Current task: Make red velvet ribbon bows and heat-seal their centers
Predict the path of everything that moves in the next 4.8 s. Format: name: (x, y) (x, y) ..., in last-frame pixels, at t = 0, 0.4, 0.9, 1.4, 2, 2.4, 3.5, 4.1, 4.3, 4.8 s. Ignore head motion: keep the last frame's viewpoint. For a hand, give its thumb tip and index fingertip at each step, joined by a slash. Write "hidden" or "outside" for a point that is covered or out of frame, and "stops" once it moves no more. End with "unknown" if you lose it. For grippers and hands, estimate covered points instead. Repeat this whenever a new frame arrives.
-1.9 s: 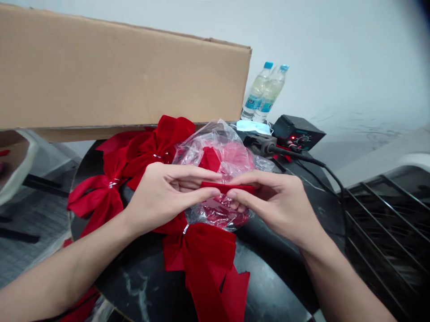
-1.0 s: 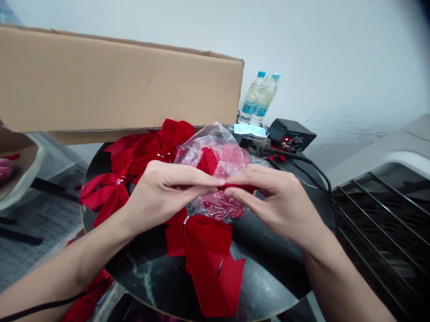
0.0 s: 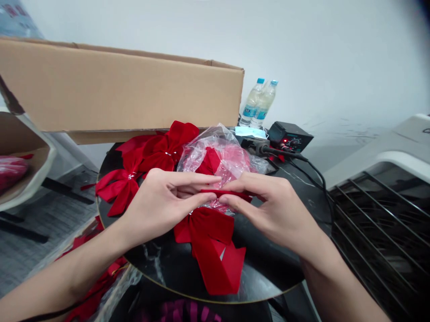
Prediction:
red velvet ribbon bow: (204, 230) (204, 230) (200, 211) (218, 196) (229, 185) (231, 195) stops
short red velvet strip: (220, 192) (217, 201) (210, 245) (265, 215) (272, 188) (233, 187) (235, 184) stops
left hand: (215, 197)/(220, 180) (206, 203)/(217, 193) (192, 217)/(194, 209) (228, 216)/(236, 197) (236, 181)/(241, 190) (235, 190)/(232, 184) (233, 175)/(227, 180) (230, 173)/(226, 178) (230, 172)/(225, 176) (232, 176)/(227, 175)
right hand: (224, 199)/(218, 195) (231, 208)/(225, 211) (216, 248)/(207, 250) (265, 220)/(264, 224) (279, 196)/(276, 196) (236, 192)/(234, 198) (240, 193)/(240, 191) (238, 191)/(237, 195) (237, 190)/(238, 195) (237, 193)/(240, 194)

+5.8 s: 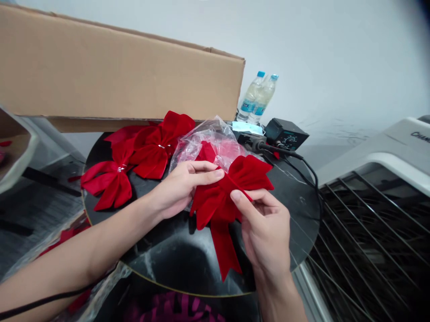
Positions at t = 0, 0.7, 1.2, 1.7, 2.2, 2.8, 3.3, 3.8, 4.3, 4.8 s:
red velvet ribbon bow: (227, 190) (231, 196) (231, 190) (233, 186) (228, 171) (215, 189) (209, 176) (201, 170) (207, 182) (207, 192)
short red velvet strip: (229, 183) (232, 195) (232, 188) (231, 188) (227, 177) hidden hidden hidden hidden hidden
left hand: (228, 174)/(224, 175) (227, 190)/(220, 178) (229, 181)/(227, 182) (231, 201)/(225, 187) (227, 183)/(218, 172) (213, 184)/(213, 170) (209, 176)/(205, 161) (203, 168)/(198, 150) (211, 180)/(202, 162) (211, 192)/(204, 167)
right hand: (233, 193)/(238, 196) (236, 202)/(246, 203) (239, 194)/(246, 195) (235, 192)/(240, 193) (232, 182)/(237, 180) (245, 218)/(235, 226) (230, 217)/(213, 216) unknown

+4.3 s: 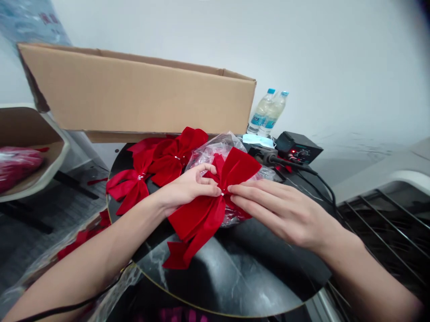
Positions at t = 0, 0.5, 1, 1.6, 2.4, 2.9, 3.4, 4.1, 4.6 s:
red velvet ribbon bow: (222, 194) (220, 204) (221, 203) (228, 188) (227, 192) (228, 194) (225, 190) (227, 190) (233, 190)
left hand: (224, 192)/(216, 175) (224, 204)/(218, 180) (222, 203)/(219, 178) (227, 190)/(217, 168) (230, 196)/(228, 187) (231, 195)/(225, 190) (229, 186)/(218, 186) (232, 188)/(219, 190) (229, 185)/(228, 190)
right hand: (248, 206)/(232, 201) (234, 205)/(225, 205) (229, 200)/(224, 201) (231, 190)/(233, 198) (232, 196)/(234, 201) (230, 198)/(234, 202) (229, 195)/(231, 197) (228, 190)/(235, 198) (232, 191)/(242, 200)

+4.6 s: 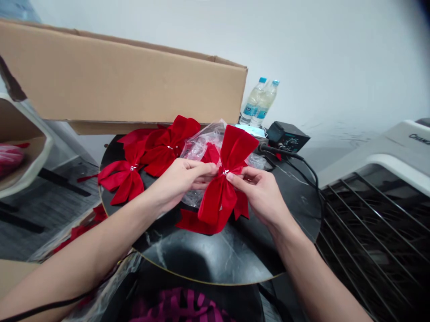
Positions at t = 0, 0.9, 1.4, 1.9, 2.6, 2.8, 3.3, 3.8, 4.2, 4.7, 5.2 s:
red velvet ribbon bow: (225, 174) (221, 175) (221, 185) (218, 192) (218, 190) (221, 189) (222, 191) (227, 190) (228, 192) (225, 174) (212, 167)
short red velvet strip: hidden hidden (224, 185) (218, 189) (218, 187) (220, 185) (224, 189) (226, 187) (227, 188) (224, 172) (212, 167)
left hand: (221, 169)/(220, 175) (226, 174)/(218, 177) (226, 184)/(217, 185) (222, 195)/(214, 174) (221, 197)/(222, 174) (224, 192)/(220, 176) (217, 201)/(215, 184) (231, 196)/(233, 186) (229, 195)/(228, 190) (221, 178)/(221, 165) (214, 168)/(209, 156)
right hand: (225, 175)/(234, 184) (222, 177)/(229, 183) (240, 199)/(226, 191) (234, 199)/(221, 196) (223, 187)/(214, 183) (226, 184)/(219, 183) (230, 188)/(225, 187) (228, 191)/(228, 188) (232, 185)/(230, 180) (234, 184)/(238, 177) (245, 183)/(249, 174)

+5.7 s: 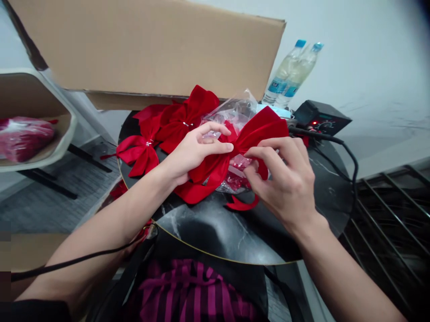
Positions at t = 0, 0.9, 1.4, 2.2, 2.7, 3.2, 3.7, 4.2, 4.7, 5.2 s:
red velvet ribbon bow: (235, 146) (244, 148) (245, 154) (243, 153) (240, 158) (239, 157) (241, 156) (244, 148) stops
short red velvet strip: (235, 146) (244, 147) (245, 154) (243, 153) (240, 158) (238, 157) (240, 156) (243, 148) stops
black soldering iron: (296, 131) (296, 131) (296, 131) (299, 128) (371, 152) (332, 129) (298, 127) (310, 127) stops
left hand: (235, 147)/(230, 135) (246, 153)/(236, 139) (248, 152)/(247, 152) (244, 152)/(247, 148) (240, 158)/(245, 153) (240, 156)/(241, 152) (242, 155)/(242, 150) (244, 150)/(246, 143) (245, 148)/(247, 139) (244, 145)/(246, 137)
right hand: (254, 159)/(247, 156) (253, 161)/(252, 157) (287, 154)/(287, 167) (297, 130)/(301, 126) (392, 146)/(392, 150) (334, 127)/(337, 130) (293, 129)/(297, 125) (252, 172)/(252, 170) (245, 166)/(244, 178) (242, 178)/(240, 179)

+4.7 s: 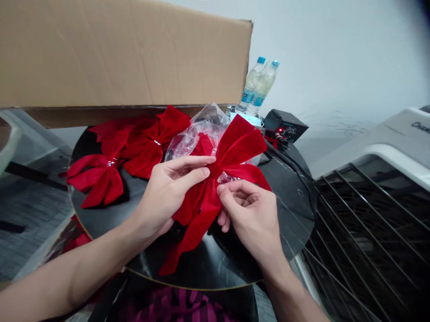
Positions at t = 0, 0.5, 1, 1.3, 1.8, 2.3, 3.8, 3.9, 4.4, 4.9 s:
red velvet ribbon bow: (215, 170) (215, 168) (204, 161) (205, 164) (208, 170) (207, 175) stops
short red velvet strip: (215, 170) (214, 168) (204, 161) (205, 164) (207, 170) (207, 175) stops
black soldering iron: (269, 147) (269, 147) (269, 147) (266, 138) (311, 143) (256, 191) (260, 202) (253, 203) (248, 199) (244, 199)
left hand: (213, 168)/(215, 157) (211, 165)/(213, 156) (204, 159)/(203, 150) (205, 163)/(206, 155) (208, 171)/(211, 162) (206, 178)/(212, 170) stops
right hand: (215, 186)/(216, 197) (214, 198)/(212, 199) (262, 145)/(259, 146) (269, 141)/(268, 141) (317, 144)/(325, 144) (255, 194)/(259, 184) (256, 207)/(257, 204) (251, 205)/(254, 199) (242, 201)/(246, 196) (237, 201)/(243, 196)

